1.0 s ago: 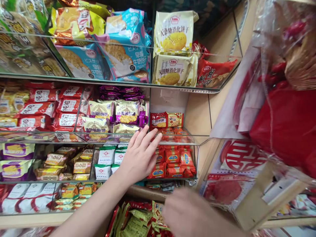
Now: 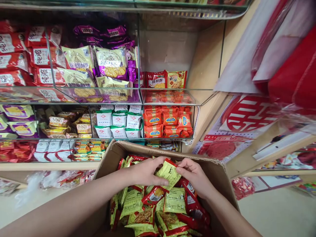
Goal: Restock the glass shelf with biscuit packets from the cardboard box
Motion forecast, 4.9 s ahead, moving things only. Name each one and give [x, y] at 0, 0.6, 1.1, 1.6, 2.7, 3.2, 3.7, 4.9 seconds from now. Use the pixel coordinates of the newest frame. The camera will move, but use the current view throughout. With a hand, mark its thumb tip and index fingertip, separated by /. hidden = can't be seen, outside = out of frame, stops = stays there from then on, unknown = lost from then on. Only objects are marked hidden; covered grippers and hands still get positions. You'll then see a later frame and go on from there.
yellow biscuit packet: [169, 174] [181, 161] [223, 81] [173, 81] [178, 82] stops
red biscuit packet: hidden hidden hidden hidden [168, 182] [192, 189] [187, 177] [162, 78]
left hand: [168, 183]/[170, 168] [162, 169]/[169, 149] [152, 135]/[163, 120] [154, 108]/[159, 90] [156, 112]/[166, 88] [160, 115]/[165, 88] [179, 184]/[183, 168] [140, 114]/[139, 91]
right hand: [177, 169]/[180, 171] [189, 164]/[191, 156] [206, 105]/[211, 85] [179, 85]/[174, 79] [181, 146]/[174, 137] [194, 191]/[184, 181] [199, 190]/[194, 176] [166, 80]/[171, 70]

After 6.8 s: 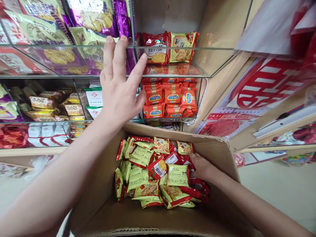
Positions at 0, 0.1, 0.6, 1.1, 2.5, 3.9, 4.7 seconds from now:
red biscuit packet: [189, 165] [189, 164] [190, 157] [175, 155] [151, 50] [142, 27] hidden
red biscuit packet: hidden hidden hidden [156, 156] [117, 118] [154, 122] [164, 38]
left hand: [143, 92]/[144, 60] [142, 91]/[144, 61] [174, 140]/[170, 121] [172, 149]/[170, 142] [116, 114]/[119, 109] [139, 104]/[144, 109] [102, 78]/[81, 43]
right hand: [194, 175]/[188, 161] [194, 178]/[188, 163] [197, 163]/[195, 152] [192, 172]/[180, 169] [157, 54]/[160, 40] [169, 104]/[162, 117] [170, 34]/[175, 21]

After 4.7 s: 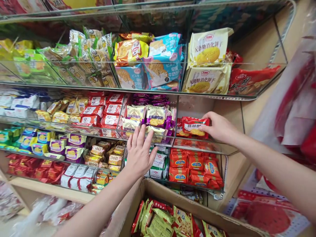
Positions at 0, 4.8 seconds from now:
cardboard box: [183, 217] outside
red biscuit packet: [196, 127] [184, 128]
left hand: [156, 147]/[153, 130] [96, 204]/[104, 184]

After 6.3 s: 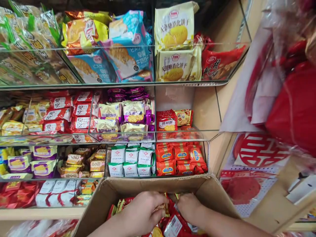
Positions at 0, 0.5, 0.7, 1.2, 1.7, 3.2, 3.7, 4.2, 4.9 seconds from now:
yellow biscuit packet: [178, 198] [166, 195] [170, 177] [183, 120] [181, 118] [187, 120] stops
red biscuit packet: outside outside outside outside outside outside [154, 209] [160, 179] [171, 118]
left hand: [164, 211]/[172, 209] [163, 197]/[170, 202] unknown
right hand: [186, 209]/[182, 214] [169, 207]/[166, 208] unknown

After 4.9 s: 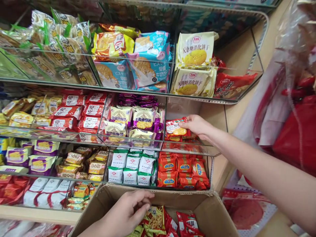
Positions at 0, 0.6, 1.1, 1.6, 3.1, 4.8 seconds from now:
yellow biscuit packet: outside outside outside hidden [192, 130] [190, 129]
left hand: [147, 205]/[154, 200] [149, 218]/[153, 220] [136, 227]/[140, 209] [144, 224]/[151, 205] [149, 217]/[160, 201] unknown
right hand: [178, 124]/[181, 123] [175, 135]/[178, 129] [184, 163]/[182, 161] unknown

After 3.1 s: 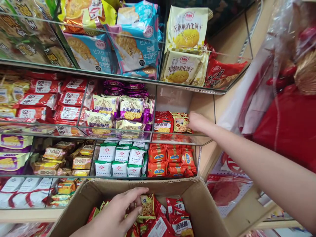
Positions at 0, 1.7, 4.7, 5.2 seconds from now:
right hand: [188, 127]/[190, 118] [150, 213]/[147, 202] [169, 131]/[166, 127] [174, 133]/[177, 131]

